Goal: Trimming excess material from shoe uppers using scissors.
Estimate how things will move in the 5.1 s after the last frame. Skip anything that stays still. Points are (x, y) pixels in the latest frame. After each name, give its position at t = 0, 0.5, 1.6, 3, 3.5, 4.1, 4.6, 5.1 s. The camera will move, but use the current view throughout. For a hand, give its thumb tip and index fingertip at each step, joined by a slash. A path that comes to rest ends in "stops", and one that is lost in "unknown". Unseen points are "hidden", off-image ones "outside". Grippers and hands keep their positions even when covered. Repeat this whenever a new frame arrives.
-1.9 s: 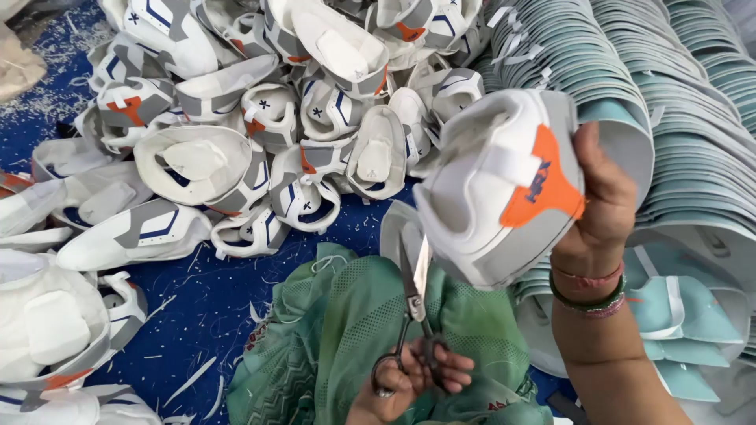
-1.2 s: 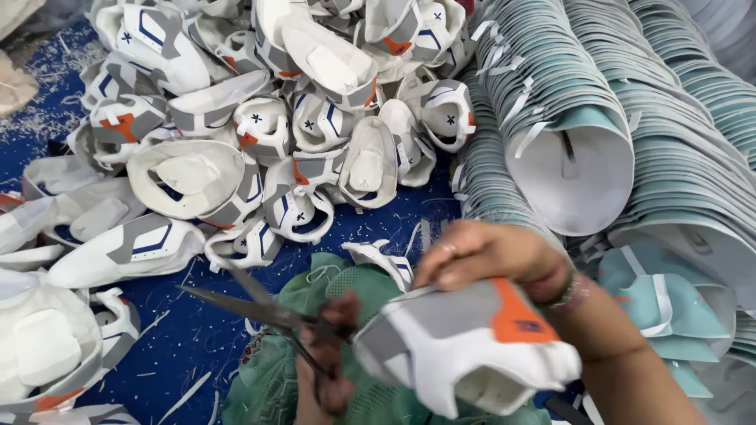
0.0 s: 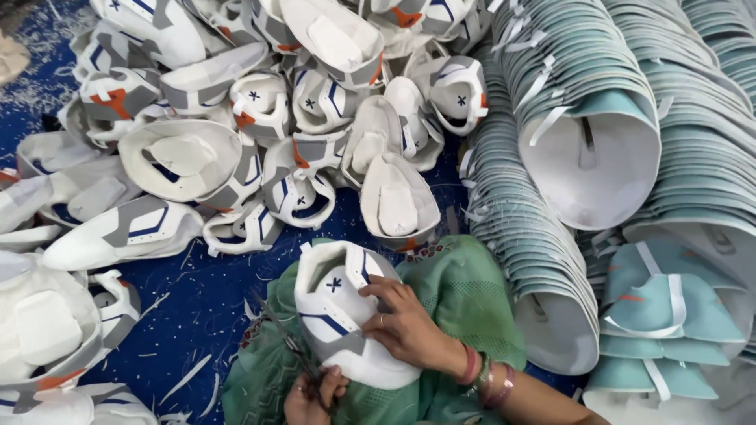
metal scissors with dark handles: (295, 349) (302, 365) (316, 383) (313, 371) (300, 386) (312, 391) (301, 381) (280, 379)
white and gray shoe upper with orange heel: (352, 313) (354, 307) (351, 305) (346, 318) (341, 318) (339, 320) (310, 316) (326, 318)
left hand: (339, 371)/(336, 369) (340, 382)/(325, 356) outside/(281, 404) (294, 423)/(280, 400) outside/(266, 416) outside/(275, 411) outside/(303, 417) (297, 422)/(286, 415)
right hand: (370, 341)/(366, 334) (384, 319)/(375, 314) (368, 315)/(367, 311) (379, 324)/(360, 312) (374, 334)/(351, 329) (352, 315)/(352, 314) (315, 315)/(303, 299) (308, 358)/(283, 328)

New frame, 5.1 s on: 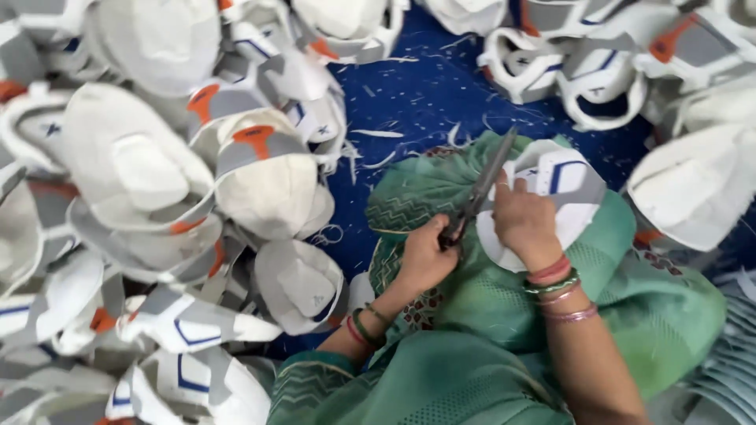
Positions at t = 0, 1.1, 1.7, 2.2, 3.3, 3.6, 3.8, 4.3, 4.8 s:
metal scissors with dark handles: (472, 204) (506, 201) (489, 245) (494, 204) (477, 258) (482, 244) (499, 252) (491, 248) (557, 220)
white and gray shoe upper with orange heel: (546, 201) (598, 238) (597, 242) (594, 243) (727, 257) (743, 258) (751, 263) outside (694, 264)
left hand: (454, 243)/(452, 231) (523, 258)/(515, 216) (441, 236)/(454, 223) (518, 262)/(505, 243) (450, 259)/(463, 245) (456, 249)/(463, 224) (453, 250)/(467, 226) (451, 245)/(466, 230) (544, 275)/(553, 264)
right hand: (495, 211)/(504, 170) (553, 265)/(553, 242) (586, 247)/(584, 248) (644, 361)/(629, 354) outside outside outside outside (704, 309)/(708, 289)

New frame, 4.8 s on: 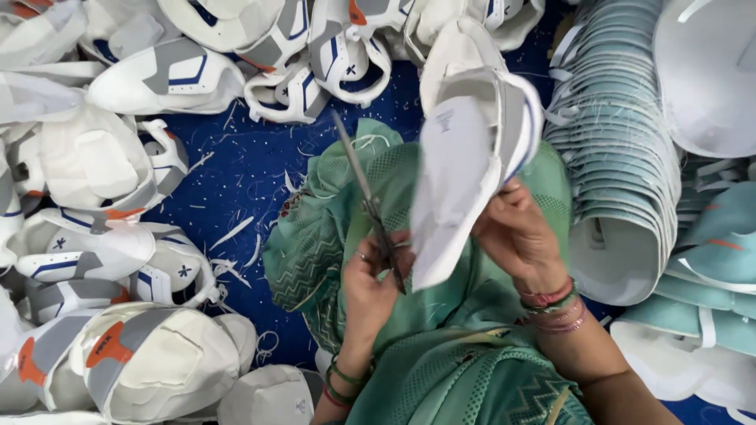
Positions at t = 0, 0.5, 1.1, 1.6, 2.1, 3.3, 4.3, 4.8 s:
metal scissors with dark handles: (372, 210) (425, 261) (416, 257) (411, 272) (442, 244) hidden (313, 227) (315, 253)
white and gray shoe upper with orange heel: (470, 171) (541, 134) (523, 143) (517, 144) (564, 141) hidden hidden hidden
white and gray shoe upper with orange heel: (458, 53) (458, 53) (458, 53) (458, 53) (458, 53) (463, 102) (386, 209) (383, 195)
left hand: (398, 258)/(397, 244) (406, 305)/(389, 262) (399, 304)/(393, 281) (424, 313)/(423, 295) (431, 304)/(427, 272) unknown
right hand: (493, 203)/(488, 184) (503, 207)/(513, 182) (491, 215)/(497, 187) (494, 210)/(498, 186) (503, 220)/(508, 194) (456, 146)/(459, 140) (505, 135)/(498, 135) (407, 252)/(392, 238)

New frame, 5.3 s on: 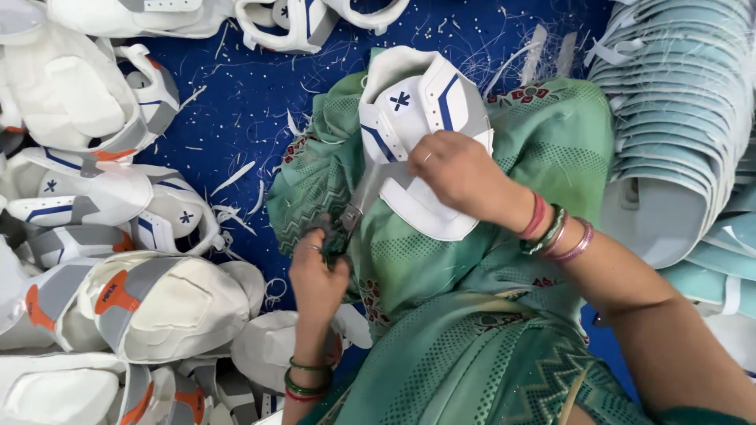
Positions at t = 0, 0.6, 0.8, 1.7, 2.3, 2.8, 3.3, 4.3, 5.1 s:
metal scissors with dark handles: (350, 218) (358, 221) (351, 218) (363, 235) (366, 230) (383, 237) (377, 215) (385, 204) (360, 197)
white and gray shoe upper with orange heel: (425, 139) (435, 142) (432, 142) (431, 146) (431, 146) (433, 145) (435, 144) (435, 144) (434, 154)
left hand: (340, 254)/(327, 228) (330, 254)/(328, 231) (328, 253)/(321, 230) (322, 266)/(324, 239) (321, 267)/(323, 243) (343, 267)/(346, 239) (332, 250)/(331, 225) (343, 241)/(345, 221) (360, 241)/(358, 227)
right hand: (421, 175)/(416, 167) (457, 186)/(444, 175) (448, 201)/(428, 191) (454, 186)/(435, 178) (453, 183)/(438, 175) (442, 189)/(434, 183) (479, 139)/(477, 136) (524, 126)/(523, 114) (426, 159)/(426, 116)

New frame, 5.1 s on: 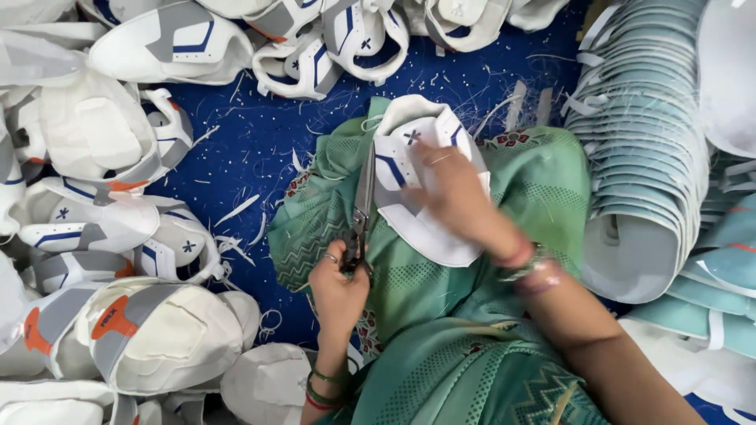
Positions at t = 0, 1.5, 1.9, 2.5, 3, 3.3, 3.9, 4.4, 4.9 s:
metal scissors with dark handles: (360, 220) (352, 248) (356, 249) (368, 255) (352, 174) (306, 165) (269, 211) (269, 215) (299, 186)
white and gray shoe upper with orange heel: (430, 179) (436, 177) (434, 179) (436, 175) (445, 172) (440, 160) (385, 174) (385, 176) (440, 167)
left hand: (360, 262)/(358, 249) (311, 278)/(308, 251) (315, 283)/(315, 262) (330, 287)/(327, 263) (395, 209)/(361, 195) (383, 193)/(362, 193) (345, 213)/(327, 216) (349, 216)/(337, 219) (368, 214)/(346, 204)
right hand: (422, 184)/(422, 146) (431, 201)/(425, 193) (484, 191)/(468, 213) (440, 210)/(435, 205) (469, 243)/(461, 241) (611, 203)/(624, 183) (550, 161)/(544, 161) (609, 153)/(615, 148) (502, 164)/(489, 127)

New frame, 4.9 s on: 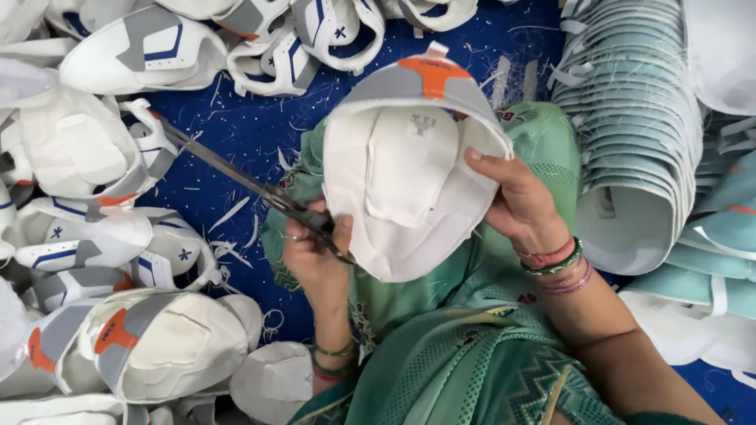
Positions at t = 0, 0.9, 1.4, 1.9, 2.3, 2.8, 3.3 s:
metal scissors with dark handles: (274, 197) (407, 246) (410, 252) (384, 257) (361, 239) (334, 249) (361, 237)
white and gray shoe upper with orange heel: (413, 165) (451, 113) (441, 122) (481, 100) (512, 89) (529, 82) (535, 85)
left hand: (347, 219)/(324, 211) (374, 281)/(368, 253) (375, 285)/(372, 262) (371, 297)/(354, 262) (356, 282)/(335, 256) (341, 285)/(329, 263) (335, 276)/(327, 256)
right hand: (474, 157)/(460, 121) (526, 123)/(520, 86) (526, 118)/(507, 91) (587, 102)/(549, 74) (643, 91)/(597, 63) (650, 92)/(602, 65) (662, 97)/(616, 70)

